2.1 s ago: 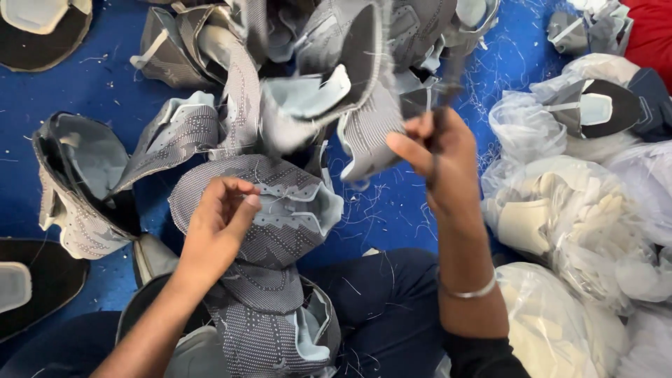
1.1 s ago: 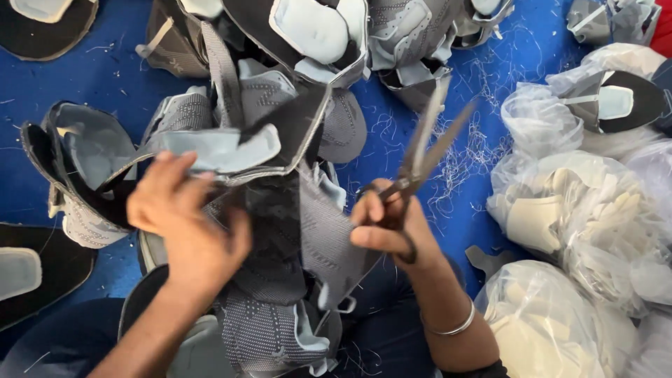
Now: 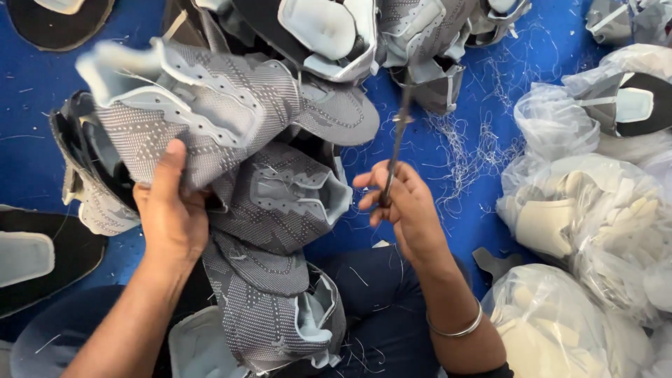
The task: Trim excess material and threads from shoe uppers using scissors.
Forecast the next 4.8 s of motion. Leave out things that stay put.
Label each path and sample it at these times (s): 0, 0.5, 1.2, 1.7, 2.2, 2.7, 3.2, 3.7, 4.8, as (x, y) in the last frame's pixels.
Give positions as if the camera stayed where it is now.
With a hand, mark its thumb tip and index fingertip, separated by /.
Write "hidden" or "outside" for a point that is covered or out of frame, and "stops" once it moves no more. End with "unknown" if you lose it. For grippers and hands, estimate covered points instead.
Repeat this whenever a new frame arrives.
metal scissors with dark handles: (397, 147) (332, 161) (330, 160) (328, 165) (322, 166) (295, 207) (292, 202) (300, 197) (295, 171)
grey knit shoe upper with pale blue tongue: (200, 116) (178, 116) (174, 117) (175, 113) (186, 106) (180, 116) (181, 118) (185, 115) (187, 150)
left hand: (177, 149)/(179, 129) (153, 150)/(160, 125) (127, 144)/(160, 122) (120, 140)/(168, 132) (189, 161)/(151, 146) (175, 149)/(172, 144) (195, 149)/(182, 148) (170, 133)/(161, 124) (119, 167)/(142, 165)
right hand: (384, 174)/(376, 173) (327, 213)/(362, 201) (325, 211)/(357, 199) (326, 209)/(360, 187) (318, 213)/(346, 203) (319, 259)/(339, 221) (314, 250)/(331, 224) (309, 247)/(330, 229) (339, 188)/(305, 225)

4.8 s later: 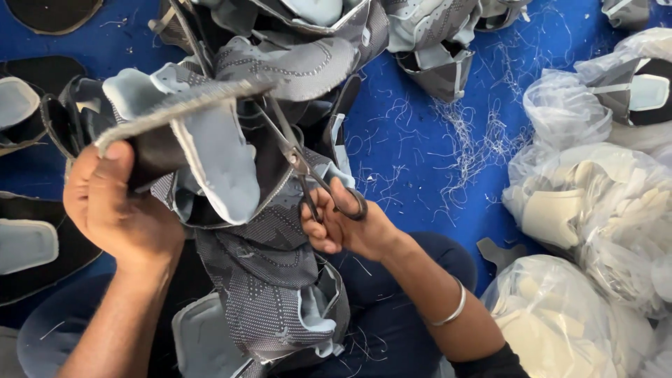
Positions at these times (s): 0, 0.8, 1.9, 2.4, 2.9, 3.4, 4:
metal scissors with dark handles: (296, 160) (339, 162) (347, 136) (422, 135) (436, 136) (320, 165) (309, 165)
grey knit shoe upper with pale blue tongue: (184, 136) (224, 134) (220, 148) (301, 162) (311, 162) (187, 111) (185, 106)
left hand: (112, 153)/(137, 151) (223, 194)/(255, 143) (225, 186)/(233, 179) (257, 205)/(276, 200) (230, 168)/(274, 160) (181, 149)/(166, 112) (197, 156)/(180, 124)
right hand: (342, 177)/(307, 215) (347, 166)/(330, 196) (346, 175)/(337, 183) (390, 164)/(365, 142) (367, 174)/(363, 136) (314, 207)/(339, 189) (313, 194)/(348, 188)

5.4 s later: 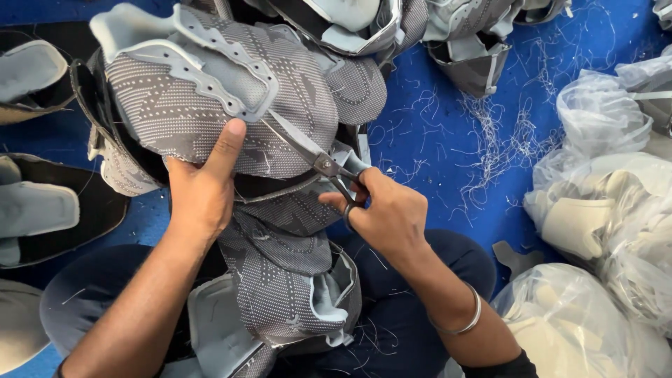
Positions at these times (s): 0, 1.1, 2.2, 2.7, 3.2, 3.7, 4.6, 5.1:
metal scissors with dark handles: (327, 166) (332, 167) (382, 137) (362, 139) (384, 140) (401, 121) (440, 147) (492, 154)
grey knit shoe upper with pale blue tongue: (220, 94) (210, 82) (207, 73) (224, 75) (254, 91) (292, 91) (334, 122) (365, 118)
left hand: (235, 128)/(220, 96) (215, 121)/(204, 89) (206, 120)/(206, 87) (212, 122)/(208, 87) (260, 144)/(251, 121) (276, 168)/(273, 139) (351, 260)/(362, 179) (317, 180)/(280, 123)
right hand: (319, 201)/(361, 193) (327, 194)/(363, 193) (354, 178)/(381, 175) (376, 188)/(367, 198) (361, 188)/(369, 185) (363, 174)/(371, 165) (368, 207)/(381, 161) (402, 200)/(400, 152)

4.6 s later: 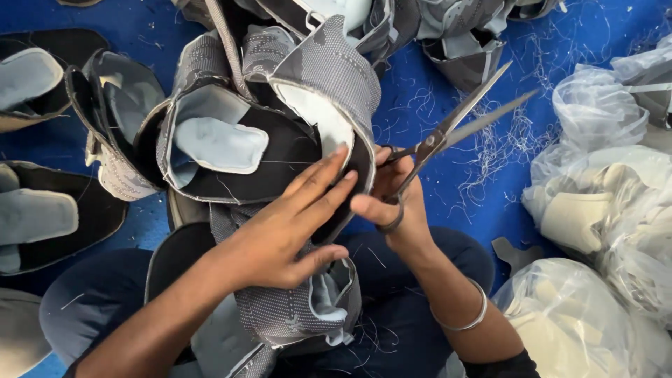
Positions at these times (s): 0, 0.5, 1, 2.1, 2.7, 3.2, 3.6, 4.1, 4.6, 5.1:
metal scissors with dark handles: (433, 143) (485, 149) (485, 151) (388, 142) (320, 192) (323, 177) (359, 171) (375, 149) (455, 139) (430, 166)
grey knit shoe upper with pale blue tongue: (328, 121) (359, 116) (322, 138) (264, 133) (189, 119) (229, 124) (268, 133) (228, 106) (365, 142) (343, 138)
left hand: (348, 257)/(356, 176) (312, 179)/(274, 123) (325, 202)/(323, 191) (237, 132)/(242, 129) (159, 119)/(177, 105) (182, 127)/(202, 104) (251, 151)/(241, 116) (285, 203)/(299, 180) (319, 186)/(306, 138) (316, 190)/(308, 154)
right hand: (363, 204)/(376, 158) (397, 196)/(394, 149) (392, 176)/(414, 155) (382, 209)/(367, 190) (330, 240)/(364, 213) (329, 212)/(360, 208) (356, 199)/(384, 205) (360, 206)/(346, 188) (386, 191)/(366, 148) (354, 207)/(347, 165)

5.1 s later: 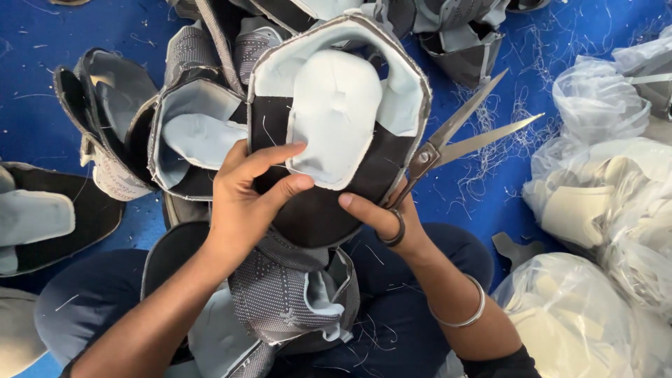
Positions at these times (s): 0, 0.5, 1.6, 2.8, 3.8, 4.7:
metal scissors with dark handles: (425, 159) (423, 169) (393, 207) (342, 175) (307, 196) (427, 133)
grey knit shoe upper with pale blue tongue: (336, 131) (335, 131) (328, 126) (256, 91) (244, 81) (298, 116)
left hand: (310, 185)/(301, 149) (283, 177)/(296, 154) (314, 189)/(298, 157) (250, 144)/(246, 136) (234, 148)/(226, 138) (262, 163)/(259, 157)
right hand: (349, 202)/(342, 159) (349, 199)/(350, 161) (340, 207)/(340, 171) (335, 228)/(339, 213) (370, 230)/(346, 255) (380, 190)/(374, 159)

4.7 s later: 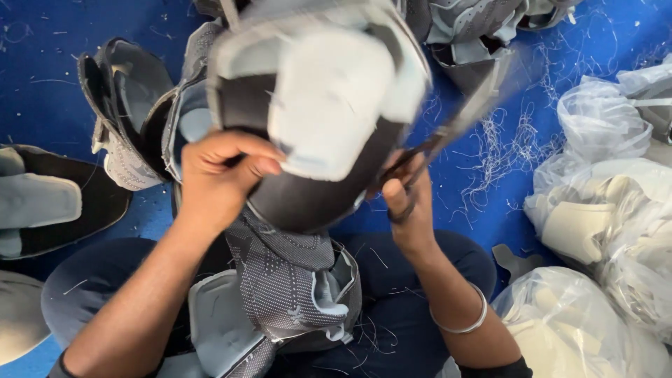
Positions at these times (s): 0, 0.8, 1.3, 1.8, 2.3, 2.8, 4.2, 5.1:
metal scissors with dark handles: (441, 139) (439, 132) (392, 130) (332, 180) (324, 187) (333, 174) (327, 189) (419, 136)
grey knit shoe upper with pale blue tongue: (315, 116) (329, 151) (309, 161) (294, 162) (293, 167) (295, 164) (288, 173) (289, 156)
left hand: (277, 159)/(275, 153) (297, 158)/(273, 143) (289, 162)/(294, 133) (255, 134)/(249, 130) (248, 131)/(242, 129) (253, 136)/(243, 129) (265, 141)/(257, 140) (306, 207)/(315, 207)
right hand: (392, 191)/(386, 162) (368, 177)/(367, 138) (360, 168)/(358, 166) (405, 225)/(361, 243) (393, 219)/(363, 246) (393, 217)/(366, 236) (396, 214)/(372, 248) (361, 195)/(366, 177)

